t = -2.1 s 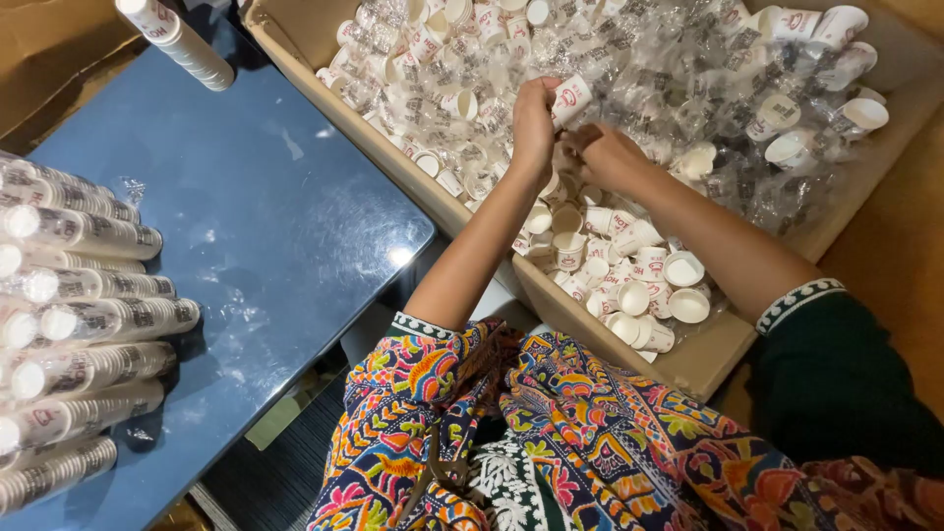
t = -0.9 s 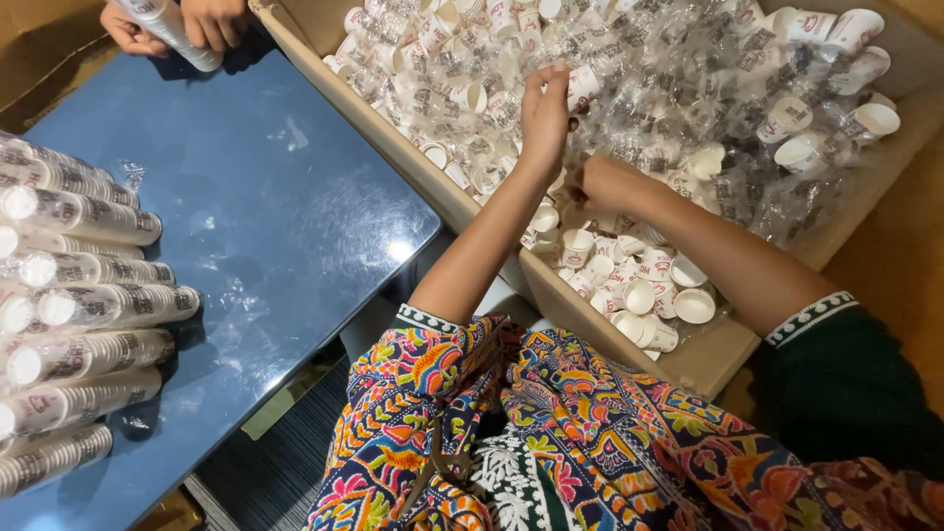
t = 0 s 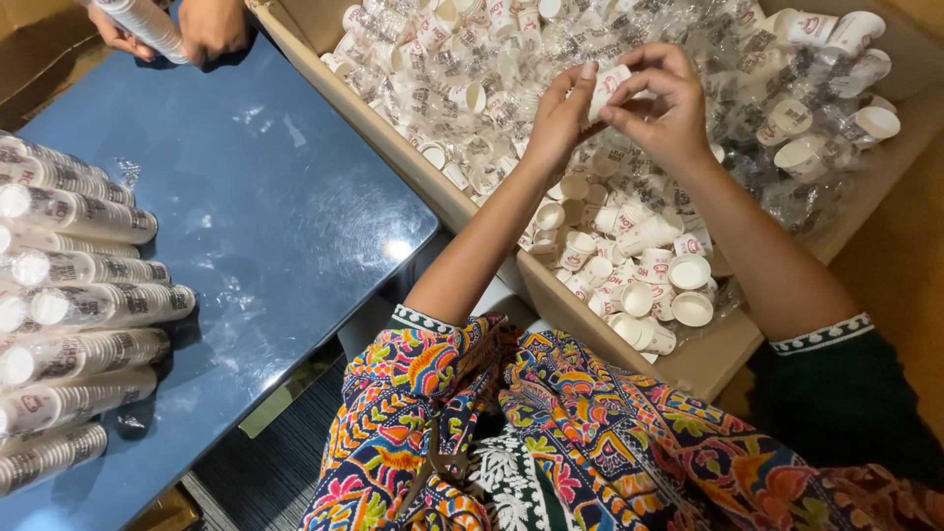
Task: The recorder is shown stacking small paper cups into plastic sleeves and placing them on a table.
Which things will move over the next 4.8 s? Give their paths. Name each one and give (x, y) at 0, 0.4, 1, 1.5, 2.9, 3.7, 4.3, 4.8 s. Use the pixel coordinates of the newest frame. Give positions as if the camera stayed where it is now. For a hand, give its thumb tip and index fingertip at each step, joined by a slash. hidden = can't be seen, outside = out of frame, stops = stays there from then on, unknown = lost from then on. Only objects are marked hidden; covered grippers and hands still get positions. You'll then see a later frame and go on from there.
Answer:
stack of white paper cups: (593, 97) (581, 89) (580, 96) (578, 85) (570, 78) stops
white paper cup with red print: hidden hidden hidden hidden hidden (607, 138) (629, 94) (648, 60)
left hand: (583, 70)/(600, 70) (575, 66)/(575, 70) (587, 78)/(570, 68) (578, 71)/(572, 68) (580, 68)/(568, 61) stops
right hand: (605, 103)/(618, 97) (576, 172)/(572, 154) (625, 84)/(626, 100) (580, 154)/(575, 140) (610, 238)/(600, 223) (597, 154)/(600, 102) (625, 105)/(629, 70) (645, 71)/(668, 26)

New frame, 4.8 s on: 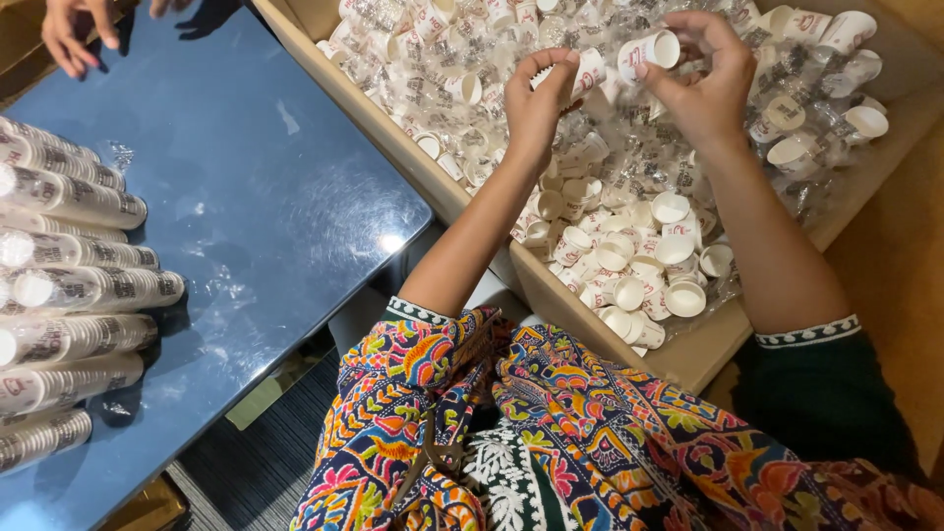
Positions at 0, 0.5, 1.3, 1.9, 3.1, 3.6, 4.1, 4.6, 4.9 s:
stack of white paper cups: (571, 77) (582, 84) (583, 83) (580, 89) (586, 94) (585, 83) (595, 91) stops
white paper cup with red print: (647, 56) (611, 74) hidden hidden hidden hidden hidden hidden hidden
white paper cup with red print: hidden hidden hidden hidden hidden hidden hidden (628, 59) (663, 59)
left hand: (569, 60)/(568, 57) (595, 67)/(593, 57) (592, 66)/(587, 63) (588, 63)/(594, 60) (596, 72)/(599, 65) (597, 68)/(594, 59) (602, 73)/(602, 67) stops
right hand: (644, 68)/(667, 23) (617, 73)/(627, 40) (580, 173)/(579, 129) (612, 82)/(611, 54) (641, 65)/(634, 51) (654, 52)/(643, 54) (609, 234)/(602, 219) (645, 51)/(636, 32) (696, 33)/(688, 39)

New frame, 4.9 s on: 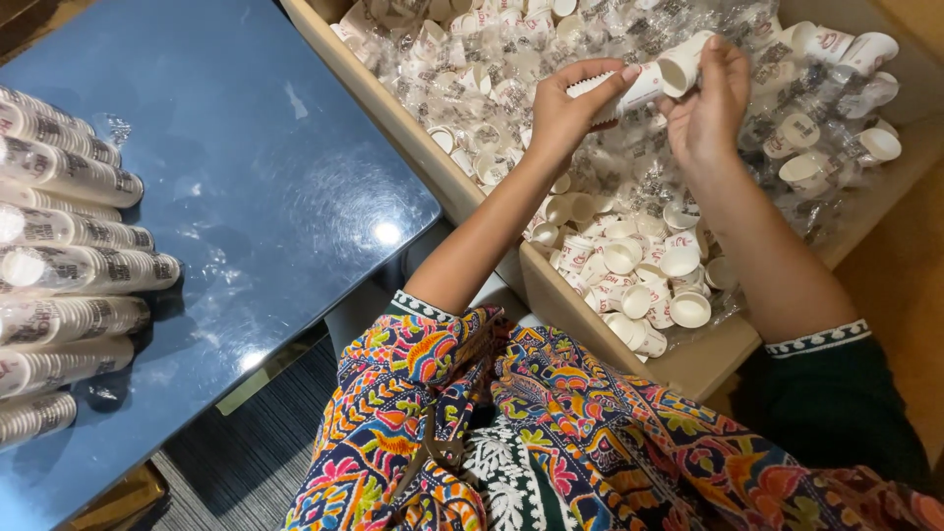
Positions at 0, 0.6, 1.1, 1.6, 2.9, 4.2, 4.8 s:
stack of white paper cups: (614, 93) (626, 80) (597, 51) (602, 52) (604, 53) (609, 77) (632, 104)
white paper cup with red print: (684, 63) (648, 61) hidden hidden hidden hidden hidden
left hand: (628, 73)/(624, 70) (635, 85)/(632, 70) (607, 53)/(604, 40) (613, 53)/(608, 42) (616, 57)/(608, 47) (616, 59)/(621, 74) (644, 79)/(641, 96)
right hand: (722, 38)/(712, 45) (651, 60)/(662, 55) (571, 284)/(533, 251) (570, 261)/(550, 231) (621, 177)/(617, 153) (618, 114)/(611, 93) (612, 169)/(618, 147)

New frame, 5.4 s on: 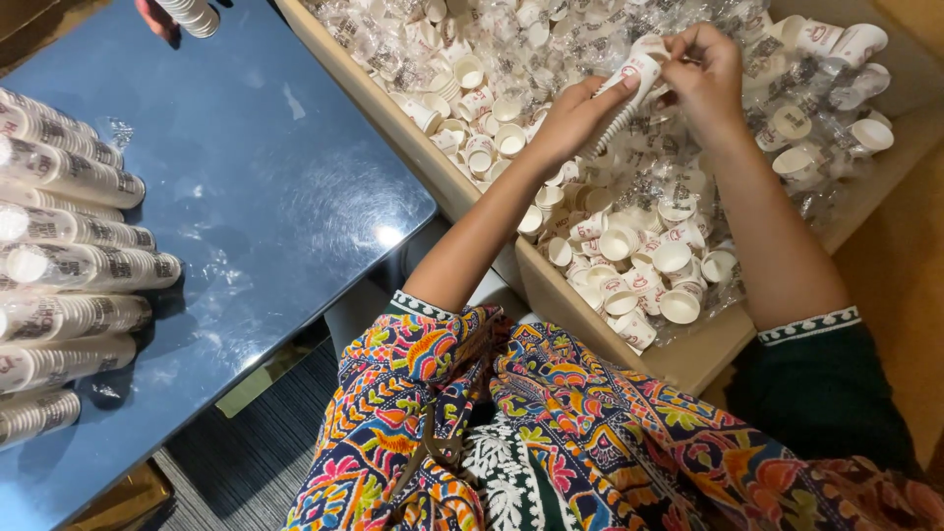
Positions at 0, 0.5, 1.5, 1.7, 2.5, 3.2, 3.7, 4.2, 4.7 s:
stack of white paper cups: (619, 102) (610, 79) (625, 81) (623, 87) (624, 101) (607, 75) (608, 82) (608, 84) (611, 108)
white paper cup with red print: (651, 52) (627, 51) hidden hidden hidden hidden hidden hidden hidden
left hand: (629, 80)/(629, 100) (615, 63)/(614, 70) (634, 75)/(628, 73) (633, 75)/(627, 74) (626, 81)/(653, 90) (603, 57)/(615, 71) (609, 61)/(616, 81) (610, 67)/(620, 82) (617, 86)/(610, 112)
right hand: (667, 61)/(672, 59) (671, 71)/(671, 29) (555, 207)/(563, 183) (573, 211)/(583, 176) (634, 91)/(633, 75) (581, 167)/(592, 129) (599, 165)/(604, 149) (611, 122)/(610, 108) (649, 81)/(639, 26)

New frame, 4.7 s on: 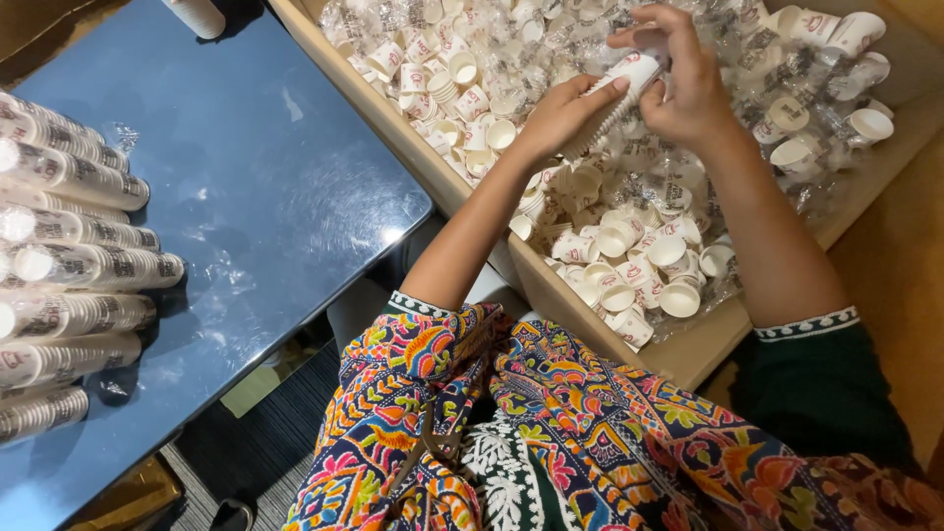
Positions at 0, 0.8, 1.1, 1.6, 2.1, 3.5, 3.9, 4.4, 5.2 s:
stack of white paper cups: (612, 103) (599, 95) (571, 142) (568, 145) (558, 129) (562, 141) (563, 135) (570, 137) (567, 146)
white paper cup with red print: hidden (603, 160) (623, 122) (600, 83) (573, 90) hidden hidden hidden hidden
white paper cup with red print: hidden hidden hidden hidden hidden (603, 82) (582, 91) hidden hidden
left hand: (618, 81)/(612, 108) (610, 89)/(603, 76) (581, 136)/(580, 146) (580, 137)/(572, 146) (560, 119)/(565, 112) (561, 125)/(567, 115) (562, 126)/(560, 108) (566, 123)/(565, 110) (566, 133)/(571, 123)
right hand: (649, 76)/(637, 20) (603, 159)/(609, 143) (617, 113)/(614, 98) (610, 96)/(625, 89) (603, 104)/(591, 87) (601, 105)/(625, 78) (609, 76)/(589, 71) (637, 131)/(650, 121) (624, 78)/(617, 86)

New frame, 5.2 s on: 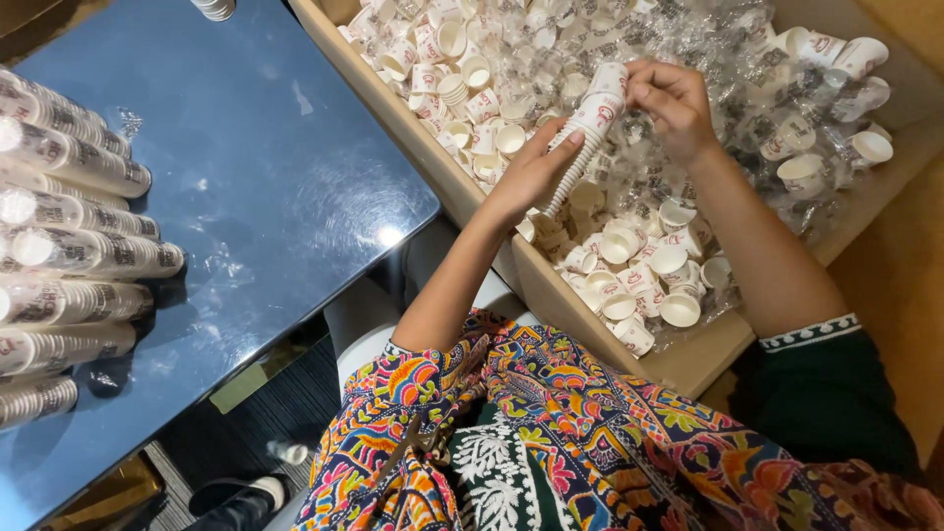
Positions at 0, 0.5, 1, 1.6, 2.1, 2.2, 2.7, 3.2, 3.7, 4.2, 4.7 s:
stack of white paper cups: (578, 149) (574, 137) (584, 144) (562, 121) (580, 142) (580, 148) (579, 141) (580, 137) (577, 135) (578, 138) (572, 144)
white paper cup with red print: hidden hidden (632, 78) (581, 64) hidden hidden hidden hidden hidden hidden hidden
white paper cup with red print: hidden hidden hidden hidden (623, 81) (605, 106) hidden hidden hidden hidden hidden
crumpled clear plastic wrapper: hidden hidden hidden hidden hidden hidden (681, 49) (714, 49) hidden hidden hidden
left hand: (579, 136)/(583, 127) (571, 126)/(573, 101) (582, 132)/(589, 115) (554, 111)/(555, 80) (575, 128)/(573, 103) (578, 135)/(578, 111) (576, 130)/(576, 99) (573, 127)/(574, 97) (572, 127)/(573, 95) (572, 126)/(571, 96) (567, 134)/(566, 109)
right hand: (637, 85)/(630, 92) (599, 139)/(597, 121) (637, 83)/(637, 86) (566, 145)/(568, 107) (615, 97)/(641, 46) (616, 102)/(619, 66) (677, 69)/(674, 17) (720, 49)/(723, 39) (762, 14)/outside (617, 98)/(619, 76) (617, 80)/(619, 72)

